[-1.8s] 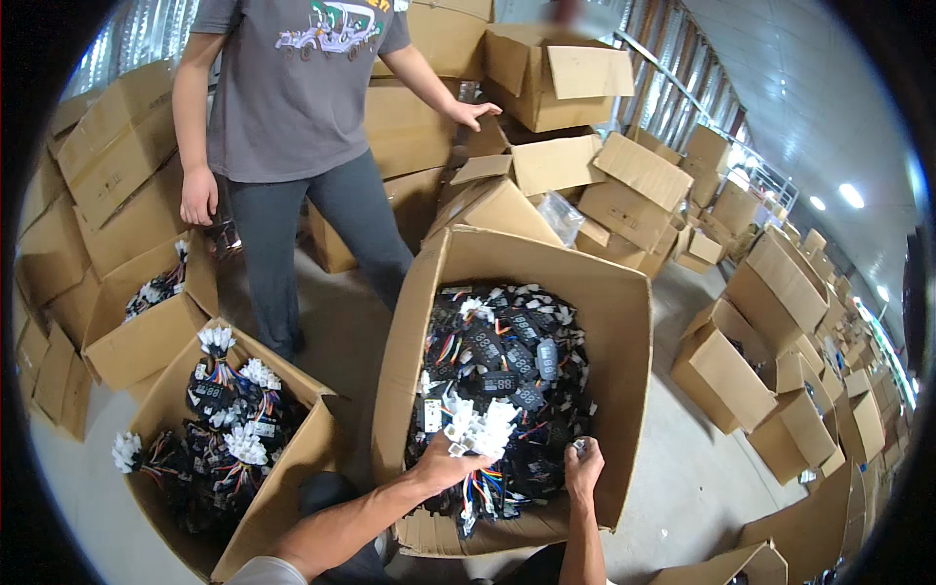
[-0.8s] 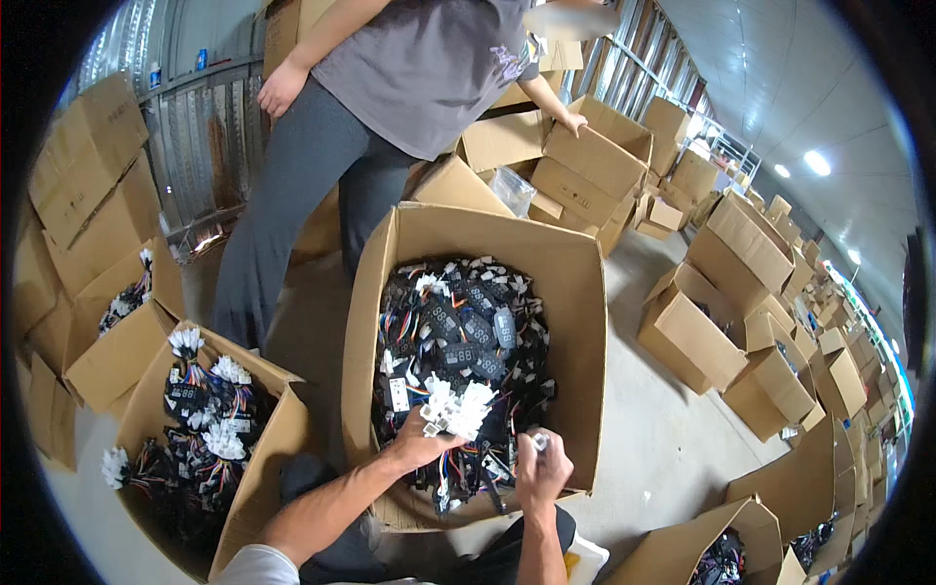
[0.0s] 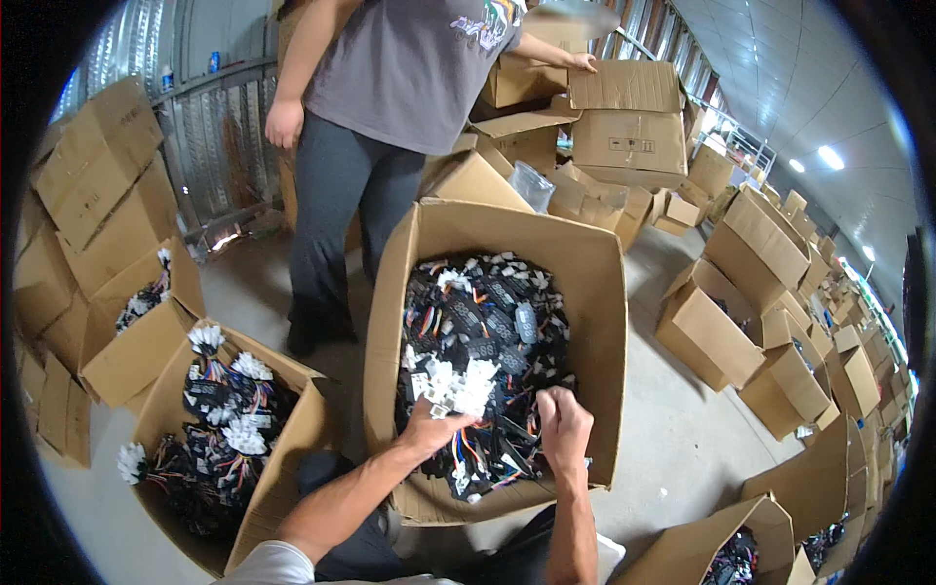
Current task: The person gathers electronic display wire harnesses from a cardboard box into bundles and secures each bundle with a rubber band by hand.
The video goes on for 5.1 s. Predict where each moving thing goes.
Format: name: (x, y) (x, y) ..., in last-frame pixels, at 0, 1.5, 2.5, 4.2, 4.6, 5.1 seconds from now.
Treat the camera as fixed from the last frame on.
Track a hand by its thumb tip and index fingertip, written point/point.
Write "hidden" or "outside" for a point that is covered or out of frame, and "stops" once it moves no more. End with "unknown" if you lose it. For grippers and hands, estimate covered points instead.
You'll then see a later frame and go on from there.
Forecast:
bundle of display wire harnesses: (459, 418) (464, 408) (483, 422) (454, 409) (443, 427) (446, 425)
left hand: (474, 418)/(473, 394) (477, 401)/(476, 379) (504, 421)/(504, 393) (450, 389)/(448, 372) (423, 388)/(428, 376) (453, 399)/(452, 381)
right hand: (553, 399)/(553, 399) (542, 391)/(540, 390) (537, 375)/(522, 372) (468, 451)/(473, 426) (522, 459)/(540, 429) (530, 463)/(533, 456)

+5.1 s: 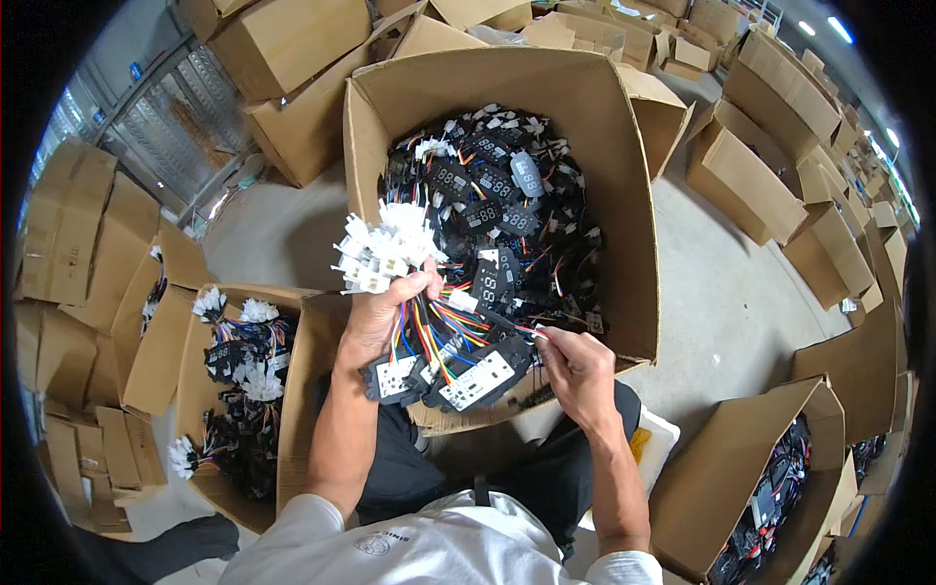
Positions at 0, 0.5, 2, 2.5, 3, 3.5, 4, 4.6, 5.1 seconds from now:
bundle of display wire harnesses: (427, 314) (434, 322) (471, 312) (470, 339) (494, 332) (462, 404) (433, 381) (464, 399) (474, 399)
left hand: (426, 280)/(425, 258) (428, 293)/(435, 261) (488, 306)/(486, 268) (514, 338)/(516, 308) (511, 338)/(507, 276) (489, 368)/(478, 317) (408, 348)/(416, 355) (447, 369)/(446, 375) (470, 368)/(463, 370)
right hand: (548, 343)/(551, 333) (552, 341)/(543, 335) (462, 334)/(482, 269) (452, 314)/(454, 258) (467, 339)/(486, 292) (429, 404)/(455, 348) (666, 422)/(668, 417) (613, 434)/(613, 430) (633, 459)/(628, 459)

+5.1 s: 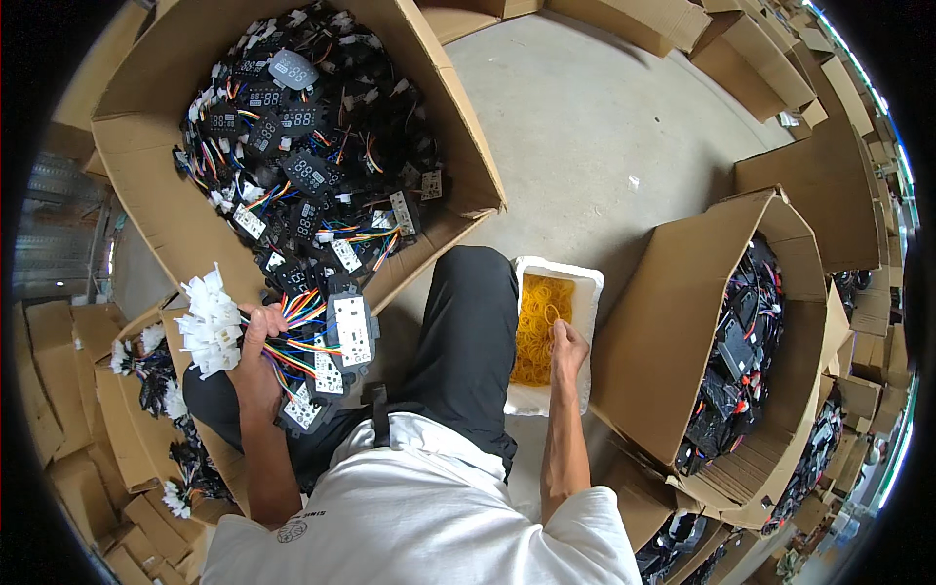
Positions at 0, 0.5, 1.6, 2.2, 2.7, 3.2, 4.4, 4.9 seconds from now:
bundle of display wire harnesses: (281, 339) (276, 368) (296, 340) (278, 306) (268, 321) (288, 327) (286, 325) (279, 308)
yellow rubber band: (553, 316) (331, 332) (299, 323) (324, 293) (271, 325) hidden (315, 288) (314, 283)
left hand: (256, 312)/(259, 313) (282, 347)/(292, 338) (312, 342)/(299, 319) (278, 273)/(276, 249) (267, 294)/(272, 273) (295, 322)/(289, 289) (279, 314)/(293, 278) (274, 286)/(284, 264)
right hand: (558, 320)/(554, 321) (370, 321)/(371, 313) (335, 312)/(291, 270) (365, 327)/(349, 302) (324, 405)/(331, 381) (400, 233)/(315, 250) (347, 300)/(343, 290) (264, 409)/(268, 397)

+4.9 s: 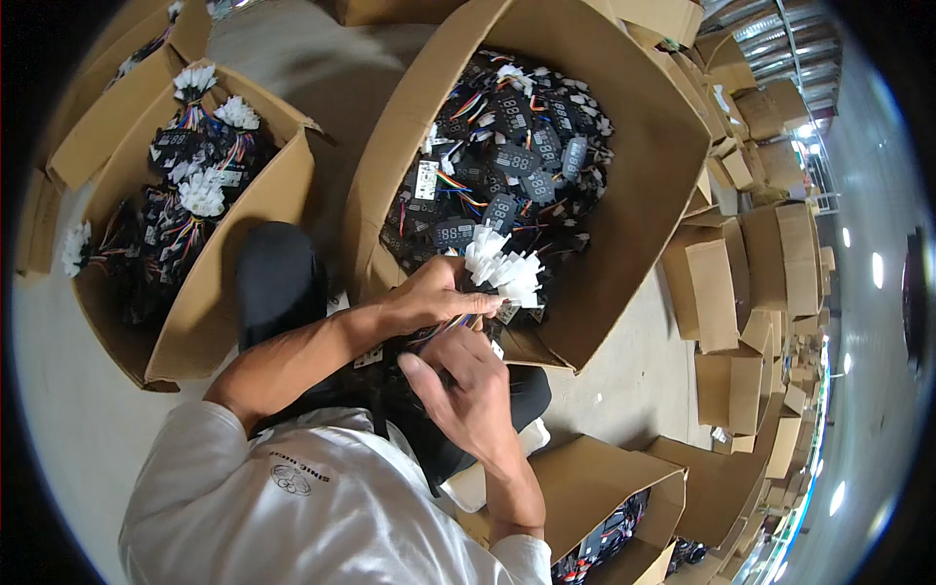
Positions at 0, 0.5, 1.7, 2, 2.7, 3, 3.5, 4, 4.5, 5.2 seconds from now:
bundle of display wire harnesses: (465, 307) (452, 302) (456, 309) (449, 291) (442, 309) (406, 286) (426, 302) (415, 308) (409, 313) (418, 337)
yellow rubber band: (506, 325) (519, 326) (489, 337) hidden hidden hidden hidden hidden hidden hidden
left hand: (495, 301)/(499, 290) (478, 286)/(487, 277) (485, 309)/(493, 295) (483, 278)/(483, 261) (422, 321)/(437, 277) (416, 272)/(433, 267) (430, 312)/(443, 276) (429, 313)/(442, 280) (423, 316)/(439, 276) (419, 342)/(448, 312)
right hand: (416, 370)/(430, 366) (613, 374)/(580, 367) (453, 413)/(483, 342) (472, 386)/(483, 363) (426, 319)/(439, 301) (445, 329)/(459, 309) (450, 316)/(474, 302) (451, 340)/(477, 320) (443, 351)/(463, 335) (456, 348)/(498, 298)

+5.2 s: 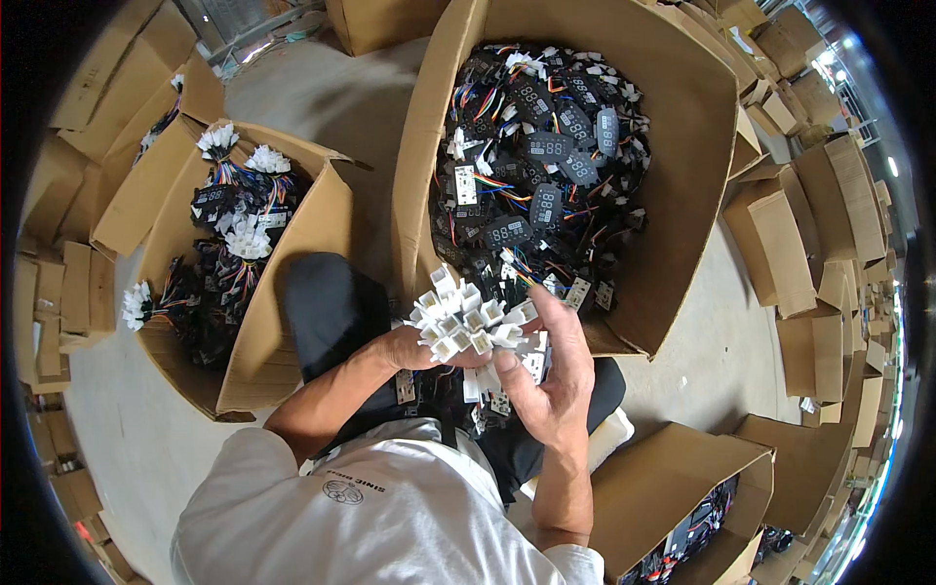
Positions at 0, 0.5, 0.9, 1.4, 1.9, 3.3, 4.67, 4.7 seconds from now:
bundle of display wire harnesses: (468, 344) (474, 351) (473, 350) (480, 353) (493, 352) (195, 213) (185, 225) (185, 225)
left hand: (473, 348)/(501, 314) (485, 371)/(507, 325) (496, 367)/(511, 326) (499, 372)/(516, 331) (510, 378)/(519, 341) (170, 191)/(152, 181) (328, 288)/(311, 153) (334, 272)/(318, 120)
right hand: (504, 351)/(541, 292) (502, 358)/(520, 329) (509, 360)/(520, 338) (503, 365)/(509, 342) (485, 374)/(506, 343) (570, 327)/(564, 328) (507, 336)/(514, 344) (509, 336)/(516, 344)

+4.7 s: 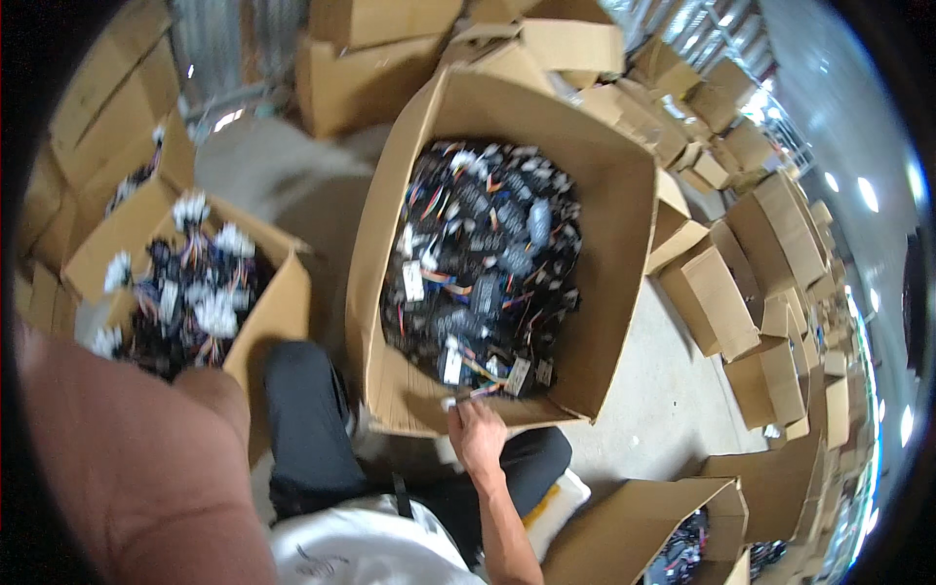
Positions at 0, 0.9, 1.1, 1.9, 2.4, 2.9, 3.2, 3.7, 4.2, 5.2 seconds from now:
left hand: (347, 351)/(344, 271) (294, 414)/(289, 399) unknown
right hand: (455, 412)/(463, 418) (455, 412)/(462, 418) (455, 413)/(460, 415) (443, 417)/(451, 423) (545, 492)/(546, 490) (503, 539)/(496, 538) (482, 554)/(473, 554) (463, 552)/(451, 550) (567, 460)/(563, 458) (479, 377)/(482, 372)

